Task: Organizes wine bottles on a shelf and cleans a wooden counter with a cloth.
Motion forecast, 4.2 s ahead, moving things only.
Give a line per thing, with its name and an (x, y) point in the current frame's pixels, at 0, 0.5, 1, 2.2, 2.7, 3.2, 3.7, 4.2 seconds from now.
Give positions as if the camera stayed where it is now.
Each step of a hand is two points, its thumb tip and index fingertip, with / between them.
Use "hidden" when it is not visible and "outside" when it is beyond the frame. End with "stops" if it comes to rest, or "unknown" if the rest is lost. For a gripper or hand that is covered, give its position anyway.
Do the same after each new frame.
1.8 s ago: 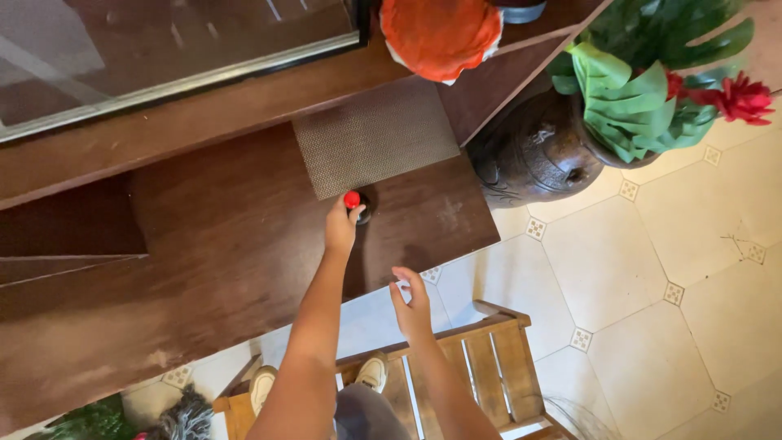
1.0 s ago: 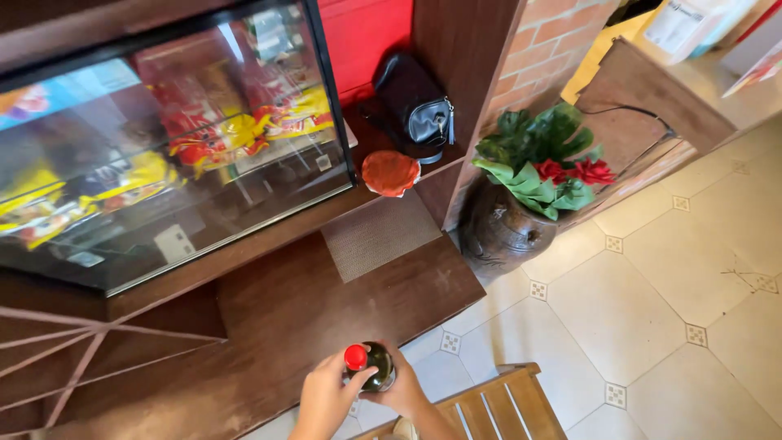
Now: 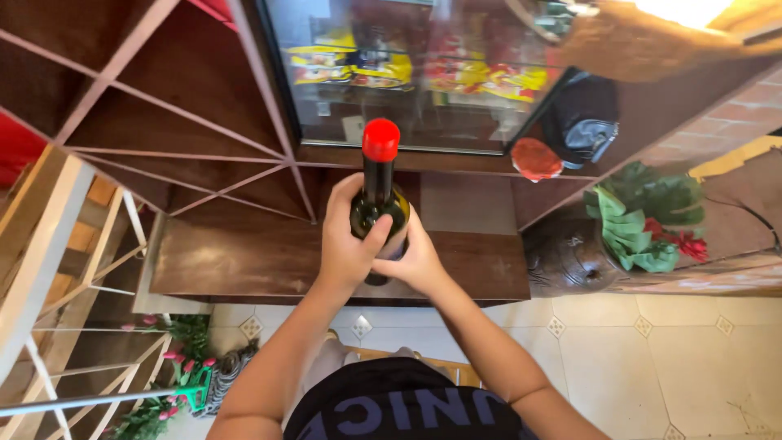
dark wine bottle with red cap and blue label: (379, 214) (243, 155) (207, 43) outside outside outside outside outside
left hand: (389, 219)/(364, 180) (244, 122)/(294, 88) (247, 83)/(252, 29) outside outside outside outside outside
right hand: (370, 261)/(384, 200) (327, 252)/(333, 171) (276, 164)/(337, 106) outside outside outside outside outside

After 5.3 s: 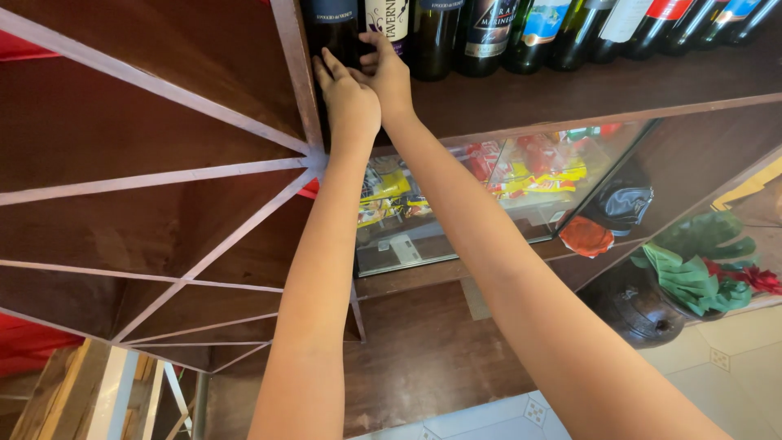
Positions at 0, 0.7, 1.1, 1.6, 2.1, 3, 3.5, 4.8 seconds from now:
dark wine bottle with red cap and blue label: (332, 12) (337, 15) (337, 31) (337, 31) hidden hidden hidden hidden
left hand: (352, 78)/(320, 48) (354, 78)/(323, 46) (366, 81)/(341, 36) (414, 200)/(391, 150) (439, 388)/(415, 333) outside outside (776, 386)/(775, 364)
right hand: (345, 73)/(363, 36) (351, 70)/(367, 37) (386, 76)/(398, 47) (459, 195)/(474, 160) (480, 351)/(489, 314) outside outside outside

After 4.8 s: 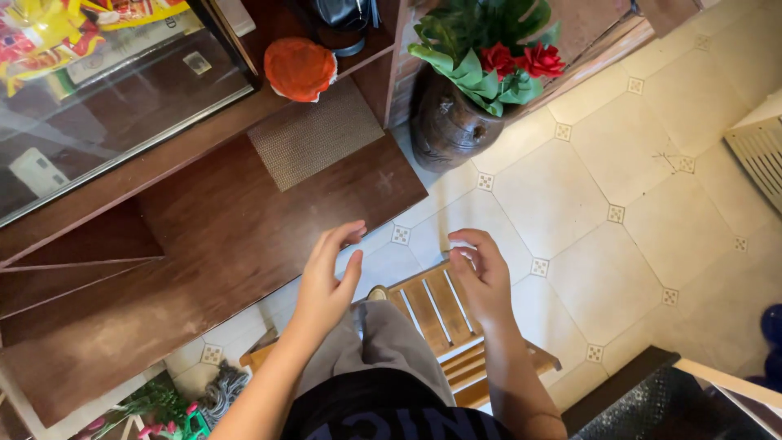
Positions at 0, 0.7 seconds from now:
left hand: (359, 255)/(360, 227) (366, 177)/(357, 153)
right hand: (452, 256)/(454, 238) (418, 191)/(425, 172)

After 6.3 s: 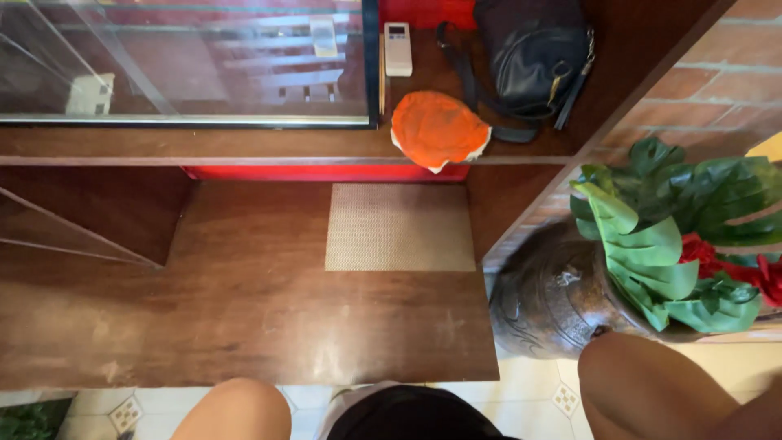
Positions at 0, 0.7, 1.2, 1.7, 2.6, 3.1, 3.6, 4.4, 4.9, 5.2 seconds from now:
round orange cleaning cloth with white and blue underside: (439, 128) (439, 128) (439, 128) (439, 128) (421, 152) (413, 159) (517, 157) (405, 168) (254, 176) (173, 173)

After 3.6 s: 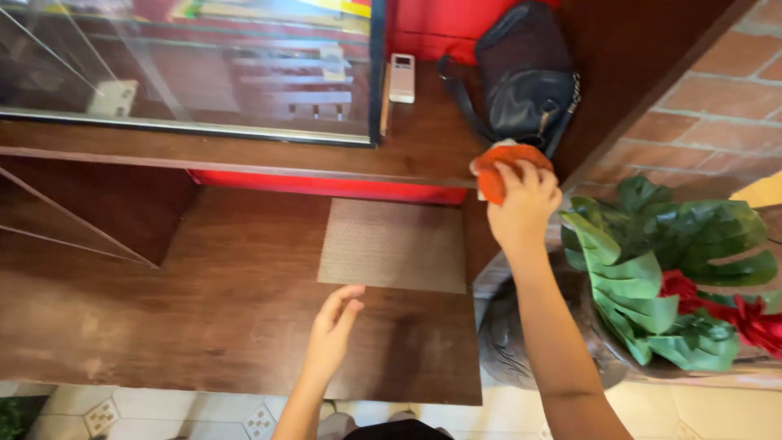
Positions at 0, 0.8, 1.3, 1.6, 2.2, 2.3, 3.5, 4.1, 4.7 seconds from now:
round orange cleaning cloth with white and blue underside: (512, 174) (402, 177) (257, 176) (179, 167) (92, 160) (84, 160) outside (178, 274) (360, 340)
left hand: (359, 306)/(361, 291) (309, 307)/(316, 290) (199, 290)/(211, 275) (165, 293)/(179, 277) (94, 257)/(92, 235) (88, 255)/(85, 233) (73, 277)/(70, 259) (143, 293)/(143, 272) (314, 329)/(311, 300)
right hand: (491, 193)/(499, 165) (384, 202)/(385, 168) (250, 194)/(251, 159) (169, 183)/(172, 147) (93, 188)/(79, 146) (87, 188)/(72, 145) outside (199, 254)/(188, 255) (389, 323)/(364, 319)

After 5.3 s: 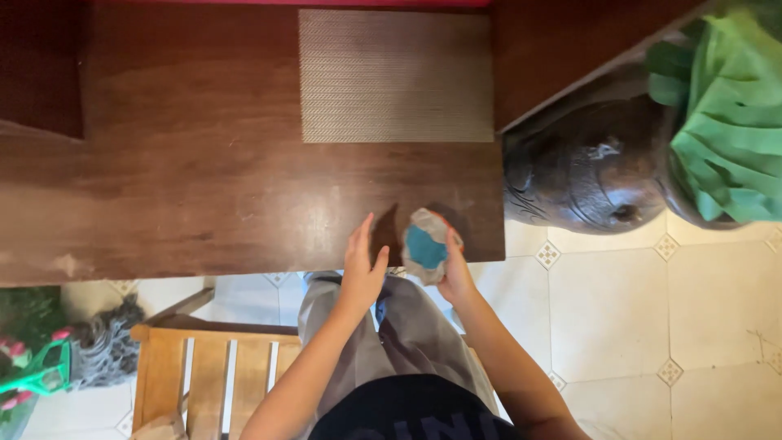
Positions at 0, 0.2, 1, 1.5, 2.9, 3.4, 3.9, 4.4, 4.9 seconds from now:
round orange cleaning cloth with white and blue underside: (429, 246) (431, 249) (489, 198) (411, 179) (372, 184) (271, 172) (153, 179) (95, 282) (244, 126)
left hand: (384, 247)/(369, 213) (383, 242)/(366, 210) (343, 242)/(330, 213) (319, 228)/(309, 201) (241, 229)/(213, 209) (211, 249)/(185, 234) (192, 275)/(164, 267) (152, 284)/(117, 281) (166, 277)/(137, 272)
right hand: (452, 229)/(426, 224) (453, 233)/(428, 231) (460, 200)/(485, 180) (387, 186)/(396, 168) (341, 188)/(355, 162) (237, 185)/(245, 152) (127, 213)/(116, 175) (100, 305)/(72, 298) (234, 119)/(229, 98)

